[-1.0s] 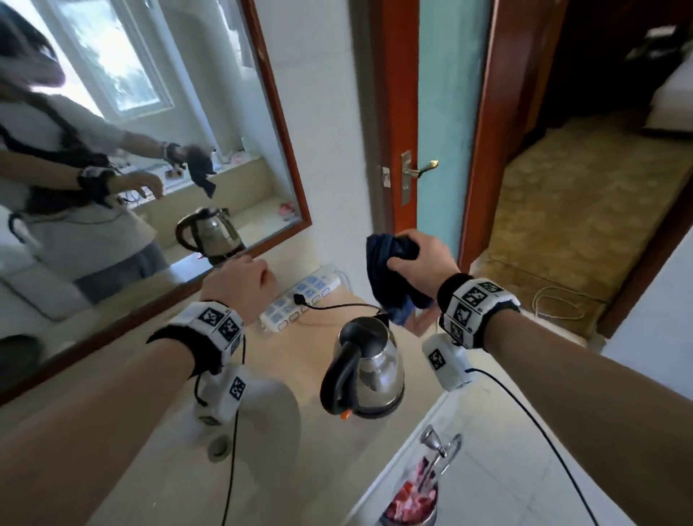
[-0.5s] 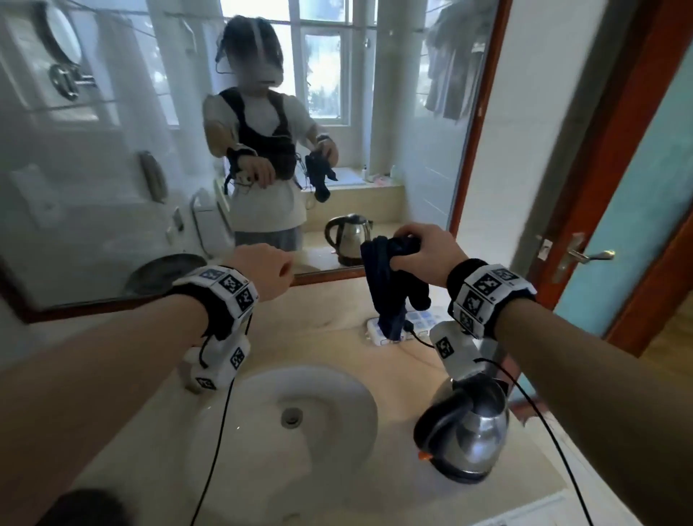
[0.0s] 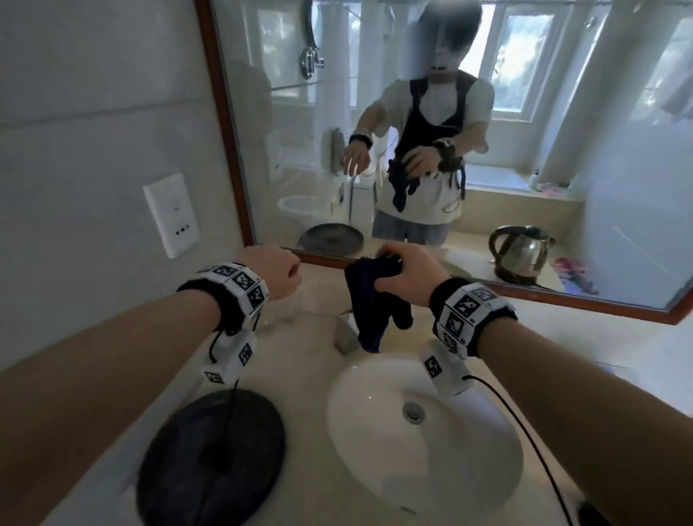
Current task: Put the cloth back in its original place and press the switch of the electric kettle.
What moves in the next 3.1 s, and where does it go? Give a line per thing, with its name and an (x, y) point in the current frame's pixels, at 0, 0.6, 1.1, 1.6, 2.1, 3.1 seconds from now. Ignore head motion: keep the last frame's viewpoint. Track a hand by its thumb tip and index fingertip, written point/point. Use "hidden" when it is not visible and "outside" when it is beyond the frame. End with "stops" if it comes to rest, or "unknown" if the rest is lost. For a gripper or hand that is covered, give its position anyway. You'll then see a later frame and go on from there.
dark blue cloth: (372, 299) (191, 359) (176, 447) (192, 442) hidden hidden
left hand: (301, 272)/(288, 280) (167, 345)/(160, 343) (162, 448)/(157, 445) (226, 333)/(219, 333) (389, 242)/(379, 243) (546, 445)/(541, 443)
right hand: (377, 283)/(376, 265) (218, 348)/(215, 333) (203, 448)/(199, 431) (266, 322)/(271, 308) (445, 238)/(446, 231) outside

